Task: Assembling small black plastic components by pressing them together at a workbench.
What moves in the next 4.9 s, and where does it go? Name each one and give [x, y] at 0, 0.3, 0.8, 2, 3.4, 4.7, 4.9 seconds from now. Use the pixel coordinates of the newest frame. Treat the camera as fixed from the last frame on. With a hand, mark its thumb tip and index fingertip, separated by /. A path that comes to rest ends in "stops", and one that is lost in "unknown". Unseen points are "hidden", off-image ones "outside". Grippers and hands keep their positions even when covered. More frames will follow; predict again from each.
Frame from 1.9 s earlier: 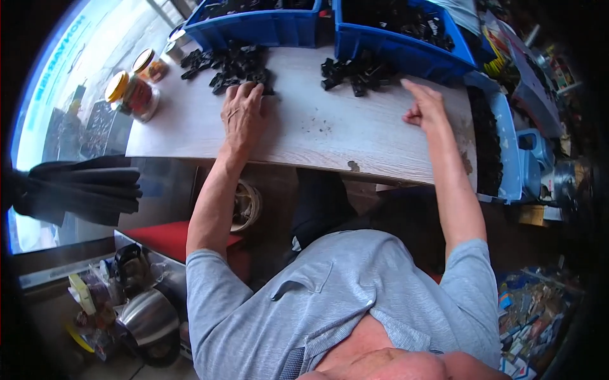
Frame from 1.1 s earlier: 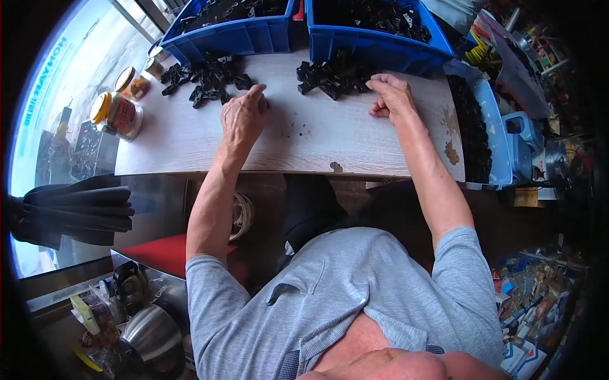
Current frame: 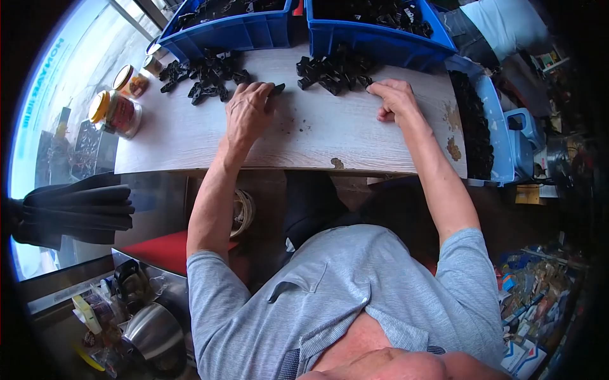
black plastic insert: [277, 89] [285, 91] [320, 93] hidden hidden hidden hidden
black plastic housing: [365, 82] [369, 87] [340, 103] [355, 115] hidden hidden hidden
black plastic insert: hidden hidden hidden hidden [283, 100] [356, 105] [361, 109]
black plastic housing: hidden hidden hidden hidden [359, 83] [363, 107] [365, 109]
left hand: [272, 95]/[271, 88] [280, 96]/[281, 87] [320, 99]/[320, 89] [337, 128]/[357, 108] [277, 112]/[279, 97] [349, 110]/[358, 98] [350, 113]/[363, 100]
right hand: [369, 86]/[372, 87] [374, 93]/[376, 95] [348, 110]/[348, 106] [351, 123]/[346, 114] [349, 88]/[358, 79] [366, 114]/[362, 103] [368, 116]/[362, 103]

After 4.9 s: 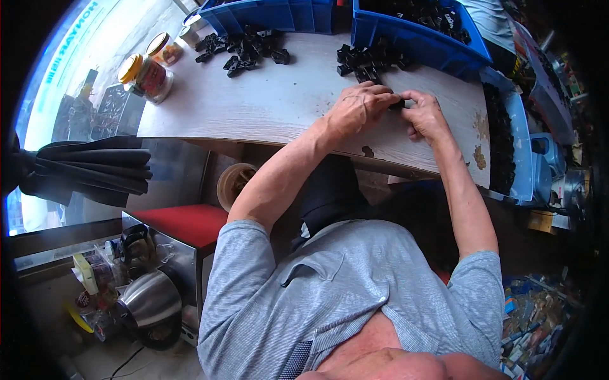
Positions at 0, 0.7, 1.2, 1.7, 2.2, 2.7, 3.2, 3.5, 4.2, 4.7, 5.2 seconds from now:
black plastic housing: [400, 104] [396, 106] [465, 99] [478, 102] [478, 102] [478, 102] [478, 102] [478, 102] [478, 102] hidden hidden
black plastic insert: hidden hidden [280, 69] [284, 74] [316, 82] [376, 97] [378, 104] hidden hidden hidden hidden
black plastic housing: hidden hidden hidden hidden [379, 79] [383, 100] [386, 104] [386, 104] [392, 98] [439, 96] [476, 99]
black plastic insert: hidden hidden hidden hidden hidden hidden hidden hidden [237, 69] [269, 74] [308, 83]
left hand: [383, 105]/[397, 95] [376, 106]/[386, 91] [286, 67]/[278, 62] [282, 71]/[279, 65] [309, 91]/[315, 76] [369, 97]/[379, 89] [368, 104]/[384, 95] [370, 109]/[387, 99] [282, 68]/[292, 48] [285, 90]/[296, 71] [323, 100]/[325, 77]
right hand: [400, 111]/[396, 98] [397, 112]/[397, 102] [463, 94]/[465, 97] [380, 87]/[390, 81] [376, 84]/[381, 76] [385, 109]/[384, 98] [389, 111]/[386, 99] [389, 111]/[386, 98] [394, 105]/[398, 99] [451, 91]/[455, 89] [364, 97]/[362, 77]

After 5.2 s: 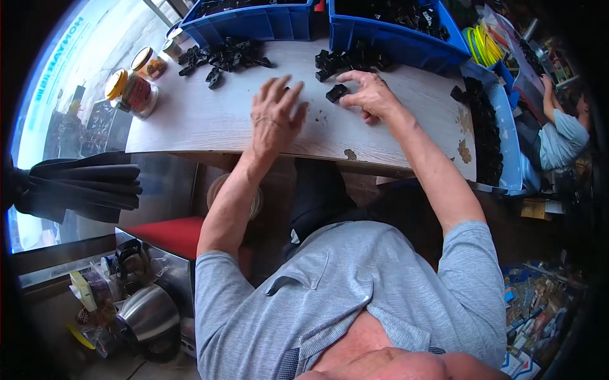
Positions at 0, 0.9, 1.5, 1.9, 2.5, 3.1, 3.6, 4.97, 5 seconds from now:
black plastic insert: [286, 91] [284, 94] [304, 94] [310, 92] [322, 95] [324, 104] hidden hidden hidden
black plastic housing: [337, 93] [328, 100] [320, 98] [324, 101] [326, 110] [334, 105] [341, 105] hidden hidden
left hand: [303, 106]/[304, 83] [287, 96]/[284, 78] [297, 101]/[299, 86] [305, 101]/[310, 87] [312, 103]/[318, 89] [315, 109]/[329, 94] [321, 119]/[338, 96] [259, 82]/[262, 68] [261, 79]/[263, 67]
right hand: [344, 100]/[341, 80] [341, 99]/[346, 87] [334, 100]/[338, 94] [329, 100]/[329, 95] [331, 109]/[333, 97] [334, 114]/[332, 105] [338, 114]/[334, 106] [385, 70]/[390, 57] [386, 70]/[390, 59]

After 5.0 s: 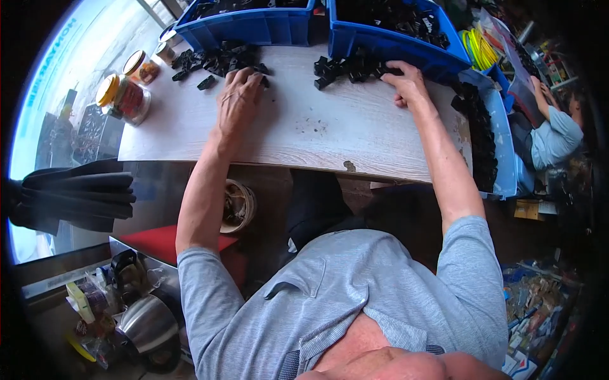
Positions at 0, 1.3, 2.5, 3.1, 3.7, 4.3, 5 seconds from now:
black plastic insert: [265, 82] [279, 84] hidden hidden hidden hidden hidden
black plastic housing: [393, 71] [360, 103] [363, 114] [422, 89] hidden hidden hidden
black plastic insert: hidden hidden hidden hidden [277, 69] [280, 70] [305, 82]
black plastic housing: hidden hidden hidden hidden [384, 68] [383, 71] [369, 91]
left hand: [256, 87]/[258, 74] [276, 95]/[277, 83] [340, 125]/[366, 106] [264, 80]/[271, 66] [268, 73]/[271, 68] [274, 77]/[276, 66] [299, 86]/[306, 73]
right hand: [382, 77]/[387, 65] [361, 111]/[367, 103] [358, 119]/[357, 111] [421, 90]/[424, 91] [371, 74]/[378, 59] [370, 75]/[376, 64] [372, 98]/[376, 91]

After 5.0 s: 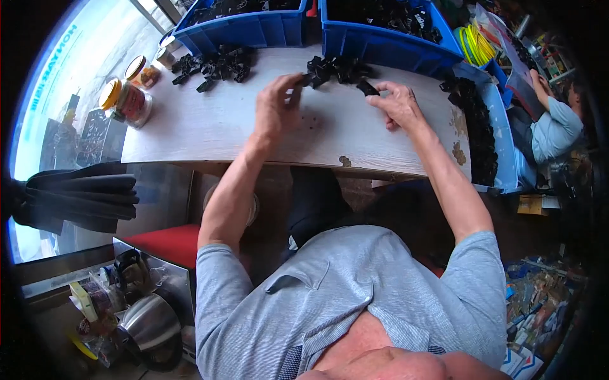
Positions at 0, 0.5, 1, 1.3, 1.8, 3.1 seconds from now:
black plastic insert: [304, 81] [362, 109] hidden hidden hidden hidden
black plastic housing: [367, 89] [369, 109] [360, 107] [405, 86] hidden hidden
black plastic insert: hidden hidden hidden hidden [281, 79] [328, 95]
black plastic housing: hidden hidden hidden hidden [363, 72] [368, 94]
left hand: [298, 85]/[305, 72] [350, 112]/[366, 102] [340, 109]/[348, 89] [240, 80]/[236, 66] [272, 88]/[274, 72] [322, 101]/[324, 88]
right hand: [370, 95]/[375, 89] [367, 115]/[365, 108] [366, 114]/[367, 105] [403, 93]/[406, 92] [384, 78]/[391, 71] [368, 102]/[371, 91]

